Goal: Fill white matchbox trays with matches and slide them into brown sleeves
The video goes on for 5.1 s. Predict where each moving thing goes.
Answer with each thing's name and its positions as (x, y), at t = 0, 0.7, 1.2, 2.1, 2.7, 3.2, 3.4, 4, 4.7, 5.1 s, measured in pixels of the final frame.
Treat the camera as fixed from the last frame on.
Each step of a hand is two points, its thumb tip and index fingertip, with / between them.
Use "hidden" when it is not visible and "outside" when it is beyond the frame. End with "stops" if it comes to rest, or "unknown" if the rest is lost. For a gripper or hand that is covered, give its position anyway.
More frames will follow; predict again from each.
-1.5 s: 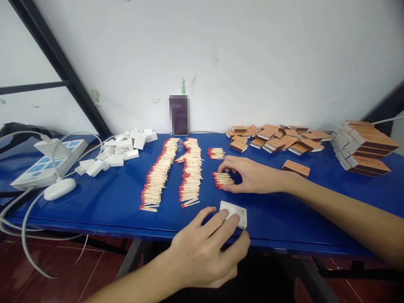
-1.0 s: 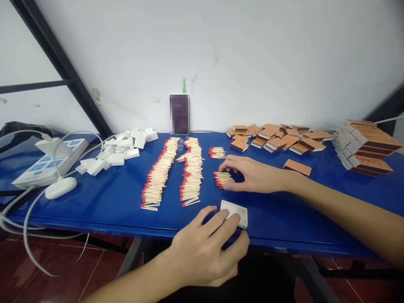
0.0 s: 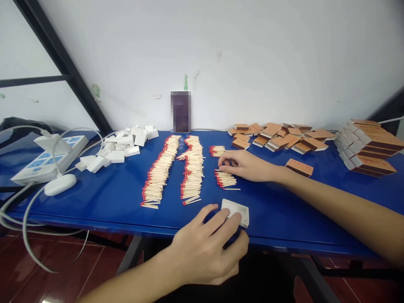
left hand: (237, 251)/(243, 234) (238, 250)/(243, 234) (238, 251)/(243, 235) (241, 264)/(246, 258) (214, 221)/(221, 214) (230, 165)/(220, 169) (233, 158)/(223, 165) (221, 174)/(219, 177) (221, 182)/(221, 183) (220, 180)/(221, 182)
right hand: (219, 168)/(222, 170) (219, 164)/(223, 168) (220, 164)/(224, 167) (223, 165)/(224, 168) (230, 173)/(232, 174) (238, 186)/(233, 188) (237, 186)/(232, 187) (237, 187)/(238, 190) stops

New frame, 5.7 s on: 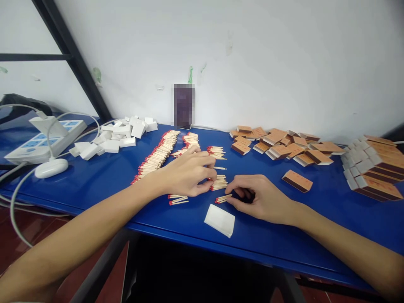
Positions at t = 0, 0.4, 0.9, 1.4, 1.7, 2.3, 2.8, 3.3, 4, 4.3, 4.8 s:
right hand: (228, 198)/(229, 199) (224, 198)/(226, 200) (226, 193)/(219, 192) (227, 194)/(216, 191) (227, 193)/(217, 193) (227, 194)/(222, 198) (228, 190)/(219, 191) (227, 188)/(219, 191) (226, 189)/(221, 193) (226, 189)/(222, 193) (226, 188)/(220, 190)

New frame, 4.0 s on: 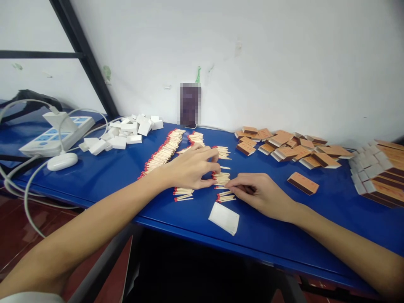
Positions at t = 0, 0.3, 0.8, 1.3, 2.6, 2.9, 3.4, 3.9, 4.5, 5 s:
left hand: (216, 179)/(215, 175) (216, 179)/(215, 175) (216, 179)/(215, 175) (217, 183)/(226, 161) (216, 177)/(223, 161) (217, 177)/(222, 161) (217, 181)/(223, 165) (210, 183)/(223, 163) stops

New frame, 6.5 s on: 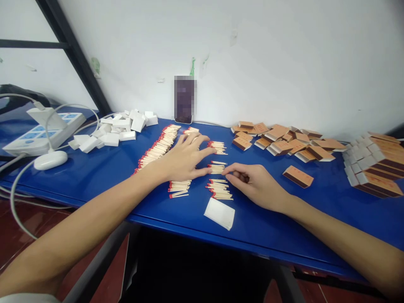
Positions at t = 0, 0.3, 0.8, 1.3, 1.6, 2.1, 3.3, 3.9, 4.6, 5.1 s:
white matchbox tray: (220, 213) (220, 213) (220, 213) (220, 213) (220, 213) (220, 213) (203, 178) (203, 173) (219, 218) (224, 224)
left hand: (212, 170)/(216, 153) (212, 170)/(216, 152) (214, 172)/(217, 153) (212, 168)/(215, 153) (212, 169)/(215, 153) (212, 170)/(215, 154) (220, 164)/(218, 156) (203, 186)/(208, 166) (188, 176)/(207, 161) (187, 167)/(197, 174)
right hand: (226, 176)/(223, 179) (228, 175)/(220, 177) (225, 175)/(221, 179) (227, 176)/(220, 176) (227, 175)/(218, 175) (226, 177)/(218, 177) (228, 177)/(220, 179) (227, 178)/(219, 180) (229, 181)/(220, 181) (233, 221)/(212, 201)

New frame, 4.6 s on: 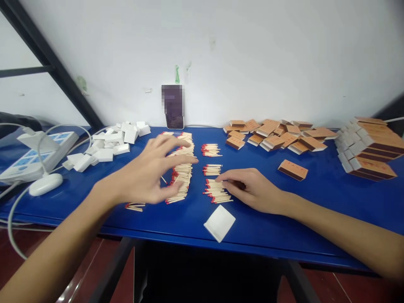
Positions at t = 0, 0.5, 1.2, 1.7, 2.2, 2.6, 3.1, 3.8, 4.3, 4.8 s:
white matchbox tray: (220, 223) (226, 229) (229, 226) stops
single red-tipped match: hidden hidden (205, 179) (196, 183) (191, 184) (179, 184) (185, 168) (175, 169) (172, 175) (175, 180)
single red-tipped match: (163, 179) (163, 179) (163, 179) (163, 179) (163, 179) (165, 183) (164, 178) (161, 171) (163, 168) (166, 171)
left hand: (184, 186)/(200, 168) (183, 175)/(194, 181) (203, 174)/(201, 178) (186, 145)/(190, 145) (157, 172)/(162, 174) (162, 179)/(158, 183) (166, 174)/(161, 177) (157, 172)/(160, 176) (158, 181)/(161, 184) (163, 183)/(165, 185)
right hand: (225, 185)/(217, 185) (234, 225)/(211, 207) (233, 223)/(245, 225) (225, 203)/(228, 210) (203, 183)/(202, 186) (189, 183)/(190, 188) (194, 168)/(194, 171) (184, 171)/(180, 168) (183, 170)/(184, 175) (189, 180)/(190, 182)

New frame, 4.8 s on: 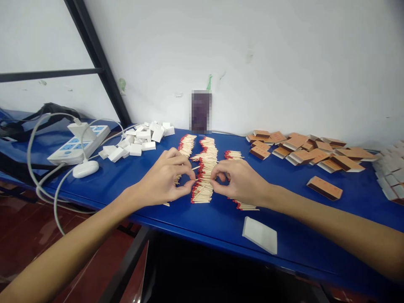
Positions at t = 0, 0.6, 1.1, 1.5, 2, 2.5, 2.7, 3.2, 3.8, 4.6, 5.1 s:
single red-tipped match: (205, 179) (211, 170) (246, 197) hidden hidden hidden hidden hidden hidden hidden hidden
single red-tipped match: (195, 169) (204, 171) (227, 198) (215, 193) (195, 213) (196, 214) (200, 209) (200, 209) (200, 209) hidden hidden
left hand: (193, 180)/(194, 182) (204, 172)/(205, 173) (217, 197)/(226, 198) (211, 189)/(212, 191) (198, 224)/(208, 219) (201, 227)/(206, 221) (197, 224)/(200, 217) (195, 201)/(204, 202) (207, 198)/(204, 202) (207, 204)/(203, 208) (211, 202)/(207, 206)
right hand: (216, 181)/(216, 183) (214, 173)/(213, 175) (257, 201)/(249, 202) (247, 203)/(242, 206) (204, 193)/(202, 195) (255, 202)/(251, 204) (255, 203)/(252, 206) (255, 207)/(251, 210) (257, 207)/(256, 211) (266, 223)/(260, 219) (265, 223)/(260, 219)

